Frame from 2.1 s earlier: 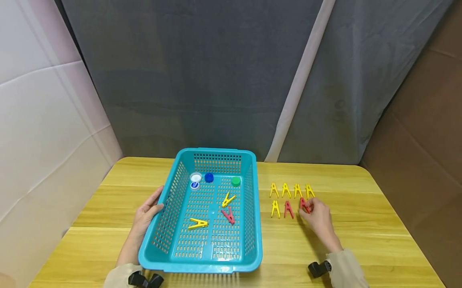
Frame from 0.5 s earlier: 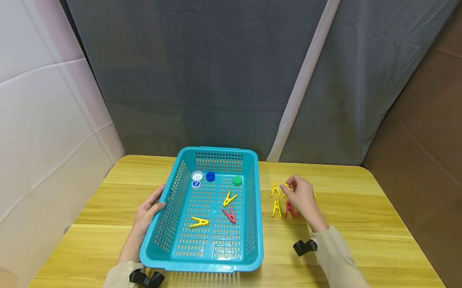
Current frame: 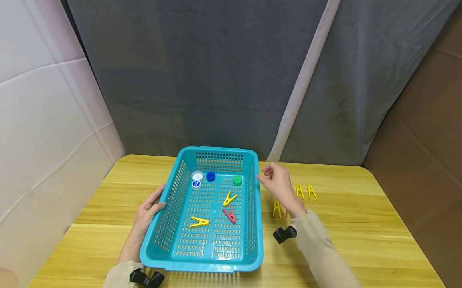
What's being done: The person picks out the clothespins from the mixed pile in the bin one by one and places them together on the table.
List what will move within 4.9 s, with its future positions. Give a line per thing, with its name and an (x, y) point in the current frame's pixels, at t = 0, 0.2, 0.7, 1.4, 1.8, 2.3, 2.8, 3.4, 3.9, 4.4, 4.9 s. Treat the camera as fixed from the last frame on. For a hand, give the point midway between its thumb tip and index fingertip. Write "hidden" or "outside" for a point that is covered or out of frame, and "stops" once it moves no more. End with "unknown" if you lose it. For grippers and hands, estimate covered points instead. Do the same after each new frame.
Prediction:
yellow clothespin: (229, 199) (229, 199) (229, 199) (229, 199) (229, 199) (228, 201) (218, 201) (201, 199) stops
right hand: (250, 174) (240, 173) (223, 170) (212, 178) (213, 187) (213, 192) (206, 194) (191, 193) (197, 185) (197, 192) (198, 196)

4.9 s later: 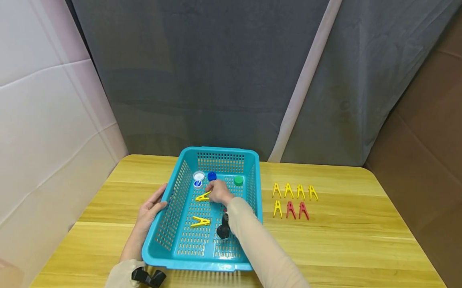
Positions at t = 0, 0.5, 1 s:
yellow clothespin: (204, 197) (202, 191) (209, 177)
right hand: (199, 195) (197, 191) (202, 179)

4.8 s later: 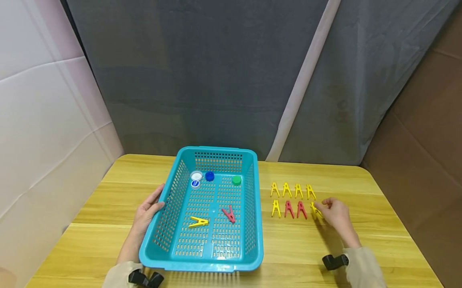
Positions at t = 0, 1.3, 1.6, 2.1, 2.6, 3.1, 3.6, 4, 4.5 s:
right hand: (308, 204) (239, 165) (221, 168) (198, 177) (186, 192) (181, 208) (182, 218) (184, 220) (189, 212)

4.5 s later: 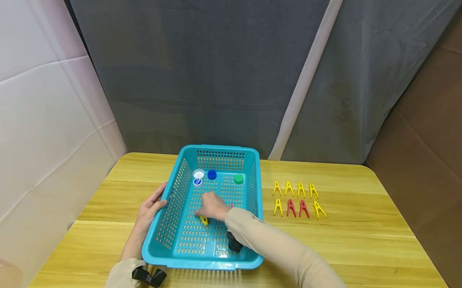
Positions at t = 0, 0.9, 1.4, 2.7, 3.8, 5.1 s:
yellow clothespin: (204, 219) (201, 222) (197, 212) (248, 180) (293, 214) (294, 227)
right hand: (191, 211) (193, 214) (195, 212) (242, 188) (284, 220) (283, 235)

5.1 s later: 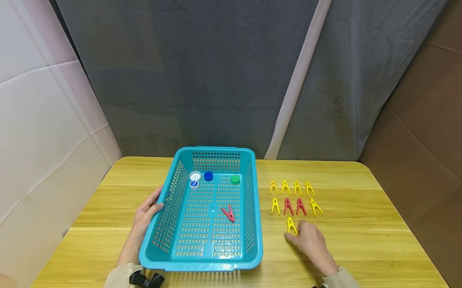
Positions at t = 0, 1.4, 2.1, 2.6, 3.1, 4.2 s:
right hand: (281, 234) (246, 182) (211, 183) (206, 190) (208, 202) (218, 209)

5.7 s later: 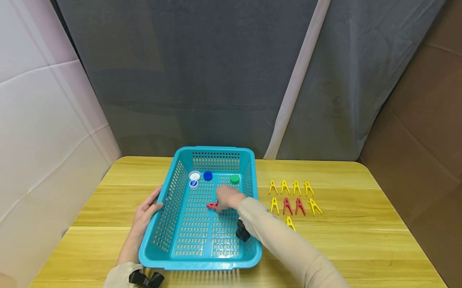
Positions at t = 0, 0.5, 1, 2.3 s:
red clothespin: (214, 206) (219, 189) (230, 177) (297, 198)
right hand: (211, 207) (214, 194) (224, 184) (288, 202)

